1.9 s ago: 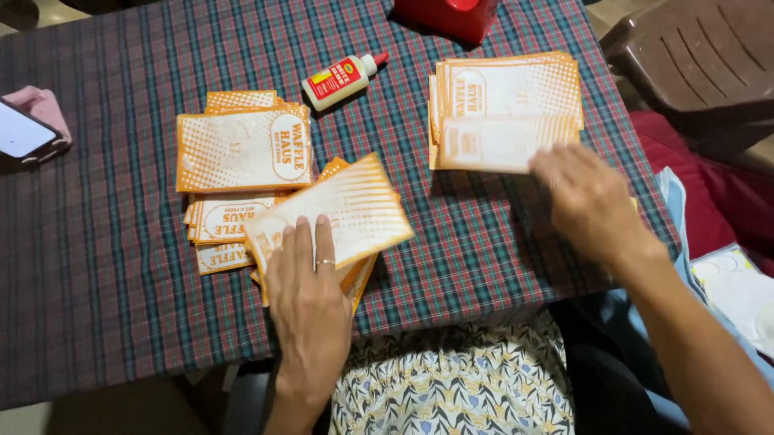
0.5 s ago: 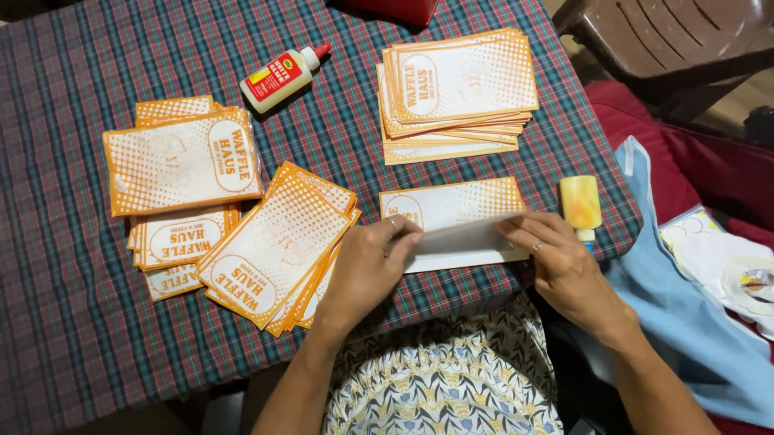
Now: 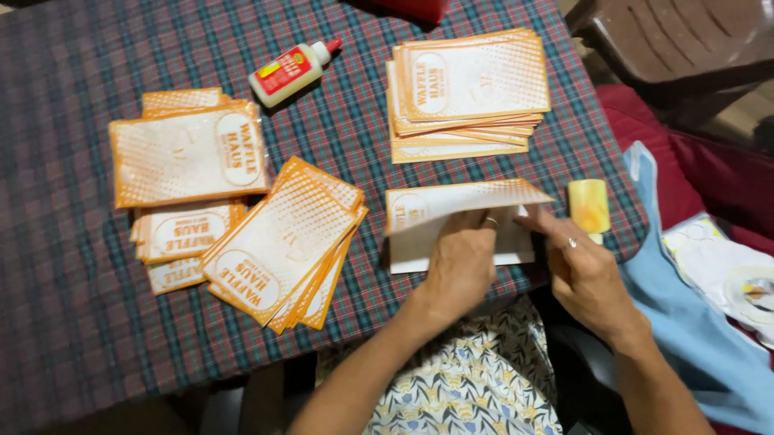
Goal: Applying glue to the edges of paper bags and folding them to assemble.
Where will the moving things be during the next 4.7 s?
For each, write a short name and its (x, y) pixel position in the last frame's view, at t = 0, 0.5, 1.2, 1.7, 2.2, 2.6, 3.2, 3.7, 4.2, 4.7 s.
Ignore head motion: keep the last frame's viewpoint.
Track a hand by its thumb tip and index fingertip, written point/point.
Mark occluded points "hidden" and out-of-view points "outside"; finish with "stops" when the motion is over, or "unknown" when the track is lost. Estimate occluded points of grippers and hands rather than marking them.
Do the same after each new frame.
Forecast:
yellow glue bottle with blue tip: (589, 208) (589, 208) (589, 208) (589, 208) (589, 208) (589, 208) (585, 191) (569, 175) (580, 242) (588, 250)
left hand: (474, 245)/(488, 257) (499, 230)/(508, 219) (505, 227)/(503, 224) (517, 257)/(503, 215) (517, 278)/(504, 215) (537, 282)/(500, 220) (519, 246)/(490, 195) (515, 283)/(494, 187) (518, 291)/(473, 247) (513, 264)/(479, 222)
right hand: (556, 250)/(536, 211) (535, 261)/(530, 250) (533, 252)/(530, 248) (538, 262)/(526, 265) (534, 248)/(533, 237) (559, 253)/(584, 231) (582, 198)/(595, 179) (559, 182)/(579, 163) (574, 253)/(587, 231) (581, 262)/(599, 243)

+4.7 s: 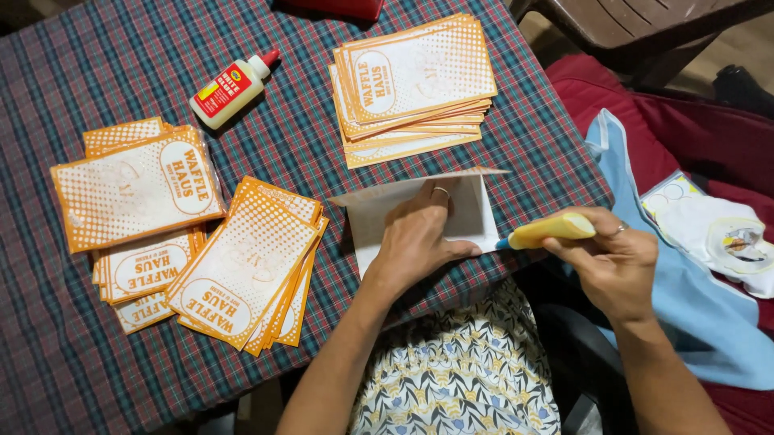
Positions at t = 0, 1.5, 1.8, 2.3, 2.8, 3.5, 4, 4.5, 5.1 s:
yellow glue bottle with blue tip: (549, 231) (542, 205) stops
orange and white Waffle Haus paper bag: (421, 221) (422, 223) (422, 220) (418, 220) (417, 219) (418, 222) (418, 224) (417, 224) (417, 98)
orange and white Waffle Haus paper bag: (243, 266) (243, 266) (243, 266) (243, 266) (243, 266) (243, 266) (243, 266) (243, 266) (438, 295)
left hand: (481, 254)/(443, 215) (429, 285)/(436, 295) (372, 278)/(394, 264) (369, 282)/(391, 266) (370, 280)/(390, 265) (401, 279)/(380, 266) (424, 221)/(436, 176) (365, 226)/(327, 198) (392, 304)/(404, 269)
right hand: (546, 243)/(561, 221) (545, 199)/(555, 164) (511, 251)/(500, 238) (490, 258)/(480, 248) (489, 258)/(479, 248) (495, 249)/(468, 178) (496, 253)/(468, 181) (489, 256)/(470, 174) (480, 124)/(448, 110)

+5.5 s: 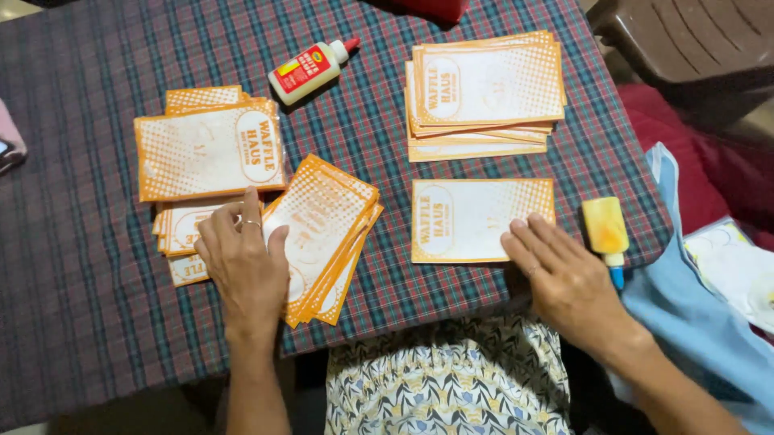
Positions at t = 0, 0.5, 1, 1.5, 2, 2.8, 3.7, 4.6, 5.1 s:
yellow glue bottle with blue tip: (606, 230) (606, 230) (606, 230) (606, 230) (600, 221) (604, 206) (604, 241) (471, 258) (618, 233)
orange and white Waffle Haus paper bag: (483, 220) (483, 222) (485, 221) (485, 220) (481, 222) (484, 200) (482, 204) (487, 198) (487, 218)
left hand: (285, 227)/(251, 193) (445, 262)/(467, 244) (485, 265)/(485, 244) (469, 226)/(468, 233) (511, 238)/(508, 227) (529, 240)/(509, 188) (532, 252)/(505, 214) (515, 206)/(502, 223) (524, 253)/(520, 253)
right hand: (535, 267)/(501, 241) (601, 251)/(583, 225) (594, 252)/(570, 229) (574, 251)/(540, 250) (592, 223)/(604, 186) (600, 211)/(622, 190) (602, 246)/(616, 225) (465, 262)/(471, 242) (628, 221)/(651, 204)

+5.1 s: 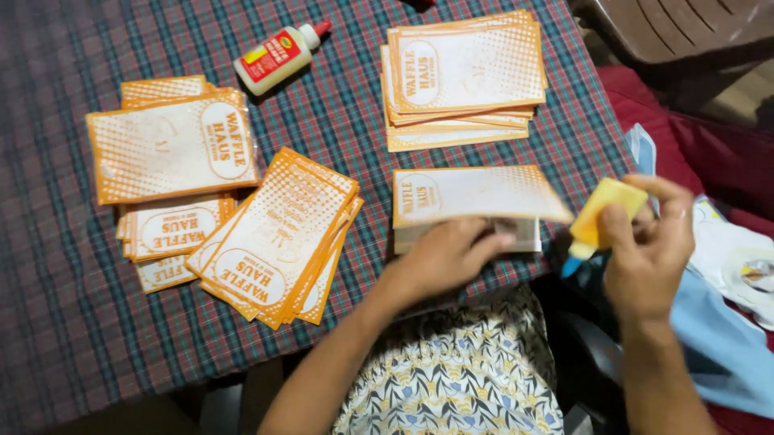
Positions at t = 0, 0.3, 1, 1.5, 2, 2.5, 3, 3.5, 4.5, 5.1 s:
yellow glue bottle with blue tip: (603, 216) (589, 207) stops
orange and white Waffle Haus paper bag: (472, 205) (471, 210) (468, 206) (468, 206) (465, 210) (465, 209) (465, 210) (465, 213) (462, 216) (468, 69)
orange and white Waffle Haus paper bag: (283, 232) (283, 232) (283, 232) (283, 232) (283, 232) (283, 232) (283, 232) (283, 232) (283, 232) (479, 285)
left hand: (510, 241)/(506, 240) (492, 277)/(499, 273) (441, 237)/(445, 207) (443, 240)/(445, 209) (430, 259)/(432, 248) (432, 258)/(432, 248) (431, 258)/(431, 249) (425, 261)/(430, 248) (403, 214)/(384, 181) (458, 315)/(494, 265)
right hand: (613, 203)/(636, 185) (587, 200)/(605, 169) (524, 234)/(514, 219) (518, 240)/(510, 220) (535, 257)/(518, 241) (533, 245)/(517, 247) (533, 242)/(519, 245) (530, 242)/(522, 173) (525, 250)/(516, 174) (510, 127)/(493, 81)

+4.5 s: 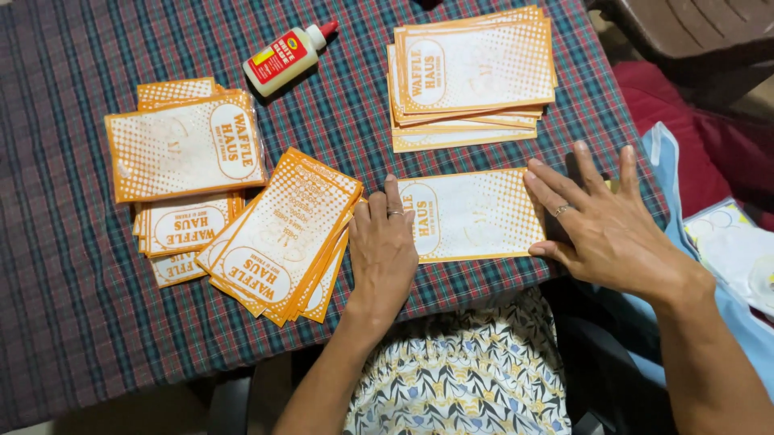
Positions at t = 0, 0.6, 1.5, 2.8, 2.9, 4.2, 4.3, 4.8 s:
orange and white Waffle Haus paper bag: (469, 216) (478, 66) stops
orange and white Waffle Haus paper bag: (287, 231) (484, 287) (466, 207) (471, 205) stops
left hand: (410, 212)/(391, 179) (463, 315)/(499, 266) (455, 261)/(444, 225) (527, 266)/(523, 262) (504, 234)/(505, 225) (538, 239)/(503, 240) (547, 254)/(499, 245) (546, 260)/(496, 238)
right hand: (533, 251)/(525, 174) (520, 125)/(503, 78) (546, 232)/(515, 211) (561, 223)/(521, 213) (572, 225)/(534, 199) (547, 248)/(544, 251) (552, 244)/(546, 240) (545, 249)/(547, 221)

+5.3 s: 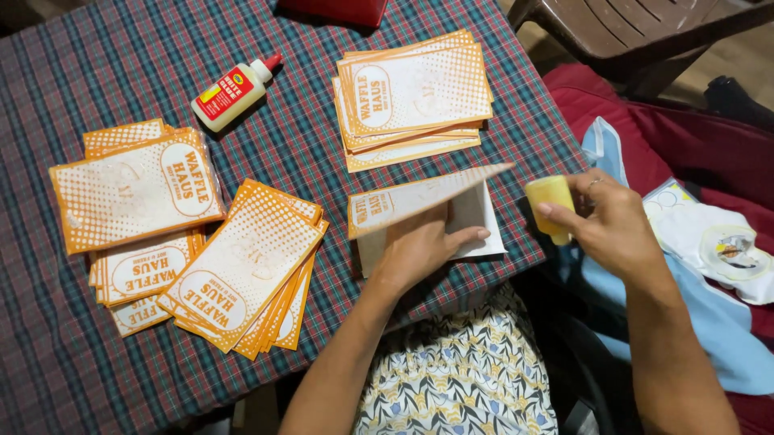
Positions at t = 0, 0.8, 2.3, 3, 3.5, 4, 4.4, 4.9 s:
yellow glue bottle with blue tip: (550, 205) (525, 161) (459, 253) (550, 208) (536, 201) stops
left hand: (488, 230)/(451, 197) (479, 270)/(449, 199) (449, 208)/(456, 183) (463, 275)/(466, 278) (381, 275)/(391, 261) (372, 275)/(388, 259) (372, 279)/(386, 257) (387, 275)/(387, 257)
right hand: (542, 208)/(549, 185) (517, 169)/(538, 151) (457, 258)/(461, 241) (559, 195)/(577, 170) (516, 242)/(504, 233) (494, 253)/(481, 244) (493, 253)/(480, 243) (492, 240)/(484, 242)

